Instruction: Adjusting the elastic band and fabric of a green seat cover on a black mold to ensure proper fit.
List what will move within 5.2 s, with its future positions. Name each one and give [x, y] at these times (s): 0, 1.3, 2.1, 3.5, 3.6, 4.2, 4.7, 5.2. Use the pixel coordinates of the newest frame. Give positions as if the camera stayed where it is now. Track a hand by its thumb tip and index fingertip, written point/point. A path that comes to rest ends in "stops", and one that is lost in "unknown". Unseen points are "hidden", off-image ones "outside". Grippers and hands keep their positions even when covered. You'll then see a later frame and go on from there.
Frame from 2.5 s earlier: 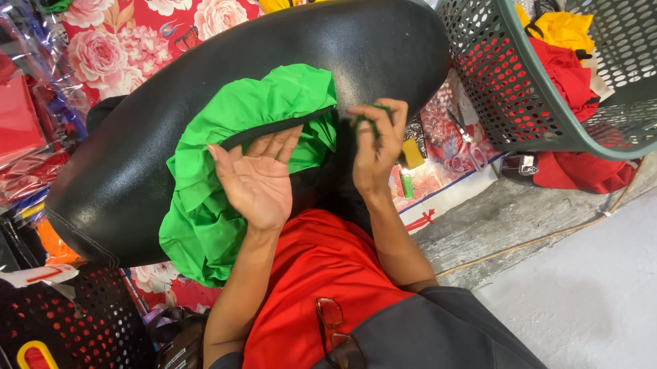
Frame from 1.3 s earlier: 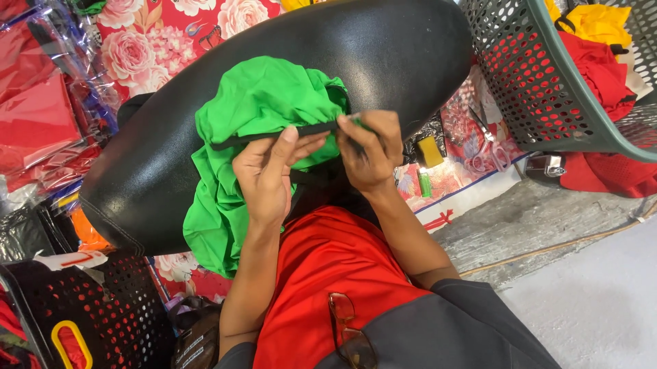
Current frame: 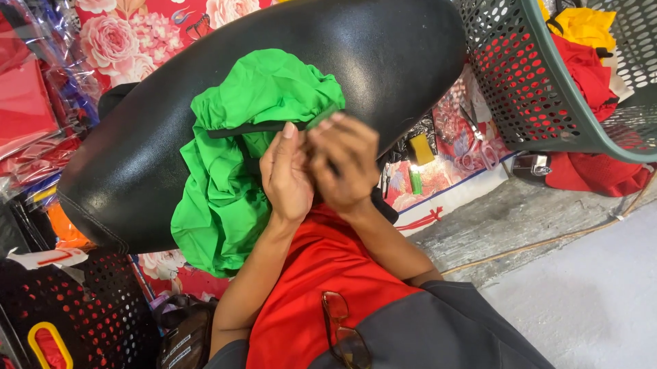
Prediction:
green seat cover with black elastic trim: [238, 138] [236, 140] [237, 129] [240, 129] [246, 135] [231, 143] [230, 144] [225, 137]
small green scouring pad: [320, 122] [321, 124] [366, 122] [362, 106] [364, 111] [342, 83] [285, 144] [320, 141]
left hand: [294, 131]/[315, 146] [289, 129]/[317, 144] [237, 132]/[259, 110] [165, 165]/[176, 153] [213, 144]/[224, 141] [247, 136]/[258, 107] [250, 139]/[268, 113] [229, 150]/[253, 121]
right hand: [318, 141]/[313, 133] [322, 132]/[317, 123] [379, 116]/[370, 111] [345, 87]/[363, 76] [352, 83]/[370, 87] [330, 74]/[341, 60] [287, 155]/[280, 161] [312, 121]/[305, 123]

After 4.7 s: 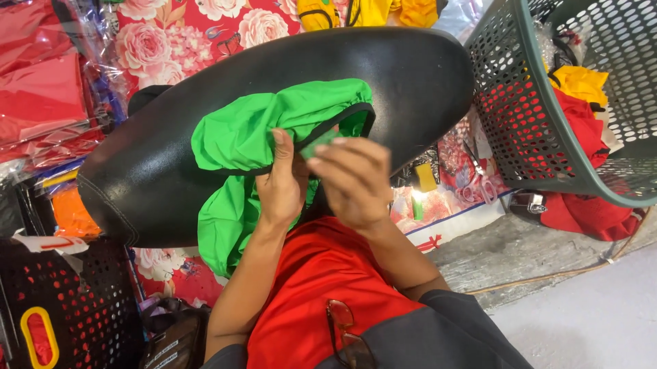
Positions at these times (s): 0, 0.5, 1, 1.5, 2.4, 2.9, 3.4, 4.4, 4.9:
green seat cover with black elastic trim: [262, 144] [258, 136] [271, 132] [314, 50] [306, 115] [306, 122] [308, 114] stops
small green scouring pad: [319, 146] [348, 147] [353, 151] [468, 25] [367, 148] [308, 168] [312, 160] [317, 158] [329, 146]
left hand: [280, 141]/[300, 120] [260, 149]/[286, 125] [166, 138]/[191, 108] unknown
right hand: [318, 156]/[313, 159] [343, 129]/[337, 129] [335, 144]/[345, 126] outside [338, 149]/[364, 123] [309, 177]/[309, 175] [317, 169]/[317, 159] [319, 168]/[317, 159] [326, 159]/[324, 152]

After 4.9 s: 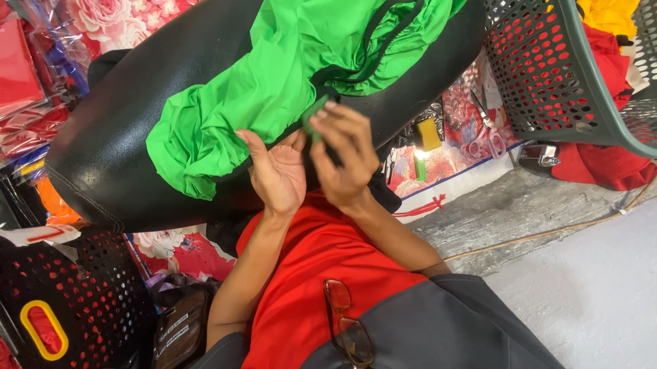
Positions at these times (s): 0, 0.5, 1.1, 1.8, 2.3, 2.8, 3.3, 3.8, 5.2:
small green scouring pad: [314, 116] [301, 130] [317, 118] [341, 127] [337, 129] [355, 128] [337, 134] [310, 135] [321, 111]
left hand: [252, 138]/[270, 105] [241, 139]/[263, 103] [252, 144]/[278, 115] [226, 135]/[249, 96] [258, 135]/[266, 106] [316, 122]/[304, 107] [309, 122]/[294, 103] [308, 130]/[303, 117] [294, 128]/[301, 112]
right hand: [312, 132]/[308, 124] [309, 138]/[305, 130] [314, 131]/[309, 118] [342, 128]/[339, 122] [327, 138]/[343, 116] [344, 128]/[350, 119] [330, 134]/[330, 130] [318, 135]/[309, 124] [325, 123]/[313, 114]

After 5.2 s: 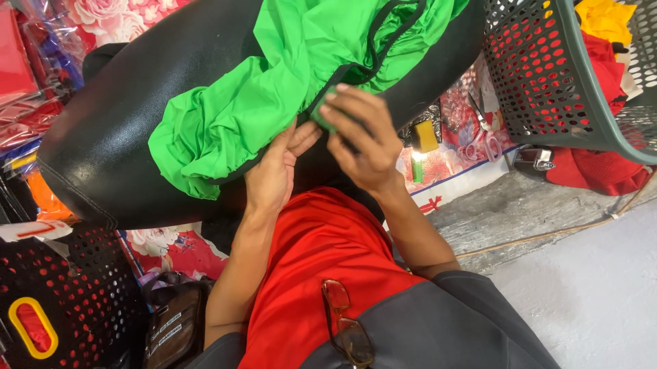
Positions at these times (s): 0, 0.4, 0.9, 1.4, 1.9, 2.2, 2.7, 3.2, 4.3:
green seat cover with black elastic trim: [285, 80] [285, 80] [284, 77] [287, 56] [289, 72] [297, 71] [326, 82] [331, 80] [331, 80]
small green scouring pad: [323, 111] [314, 131] [379, 111] [338, 139] [371, 85] [364, 81] [338, 168] [354, 170] [351, 103]
left hand: [294, 127]/[302, 111] [289, 128]/[297, 114] [270, 110]/[287, 92] [260, 63]/[283, 59] [318, 109]/[315, 76] [324, 113]/[337, 105] [317, 110]/[334, 97] [304, 115]/[341, 87] [318, 124]/[333, 110]
right hand: [327, 123]/[316, 113] [321, 142]/[313, 130] [378, 114]/[370, 105] [345, 138]/[332, 139] [385, 85]/[378, 86] [368, 84]/[365, 74] [339, 173]/[328, 170] [355, 170]/[345, 169] [347, 123]/[342, 110]

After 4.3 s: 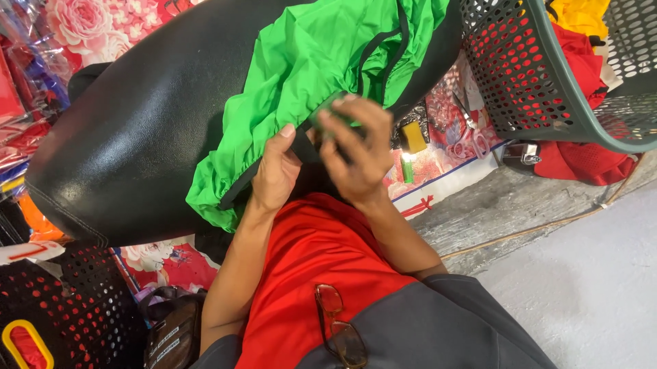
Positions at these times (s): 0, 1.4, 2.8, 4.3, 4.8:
small green scouring pad: [328, 111] [325, 113] [352, 121] [332, 101] [341, 97]
left hand: [299, 133]/[312, 119] [302, 140]/[320, 117] [275, 128]/[279, 106] [267, 126]/[310, 120] [255, 126]/[311, 108]
right hand: [326, 131]/[320, 118] [328, 127]/[324, 116] [370, 125]/[371, 110] [329, 119]/[326, 102] [344, 108]/[340, 98]

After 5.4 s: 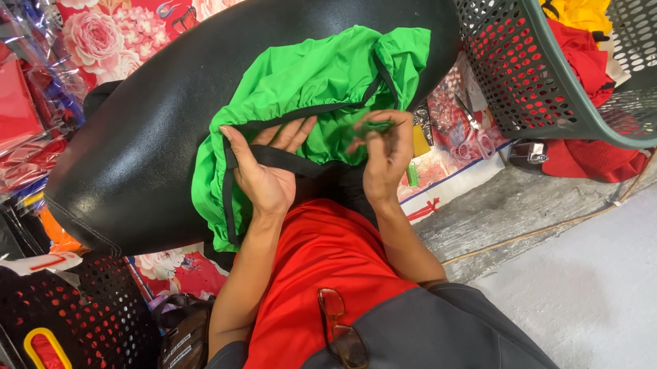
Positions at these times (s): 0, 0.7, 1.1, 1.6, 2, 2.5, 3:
green seat cover with black elastic trim: [303, 108] [267, 111] [228, 126] [224, 138] [219, 148] [176, 154] [165, 108]
small green scouring pad: [376, 126] [347, 127] [318, 146] [453, 146] [417, 181] stops
left hand: [229, 131]/[288, 123] [120, 141]/[152, 140] [88, 148]/[120, 134] [103, 176]/[173, 149] [173, 206]/[191, 208] [140, 194]/[143, 179] [104, 175]/[119, 160]
right hand: [372, 127]/[374, 118] [343, 98]/[349, 135] [297, 119]/[308, 150] [430, 143]/[443, 140] [400, 102]/[407, 81] [292, 109]/[312, 93] [397, 46]/[383, 22]

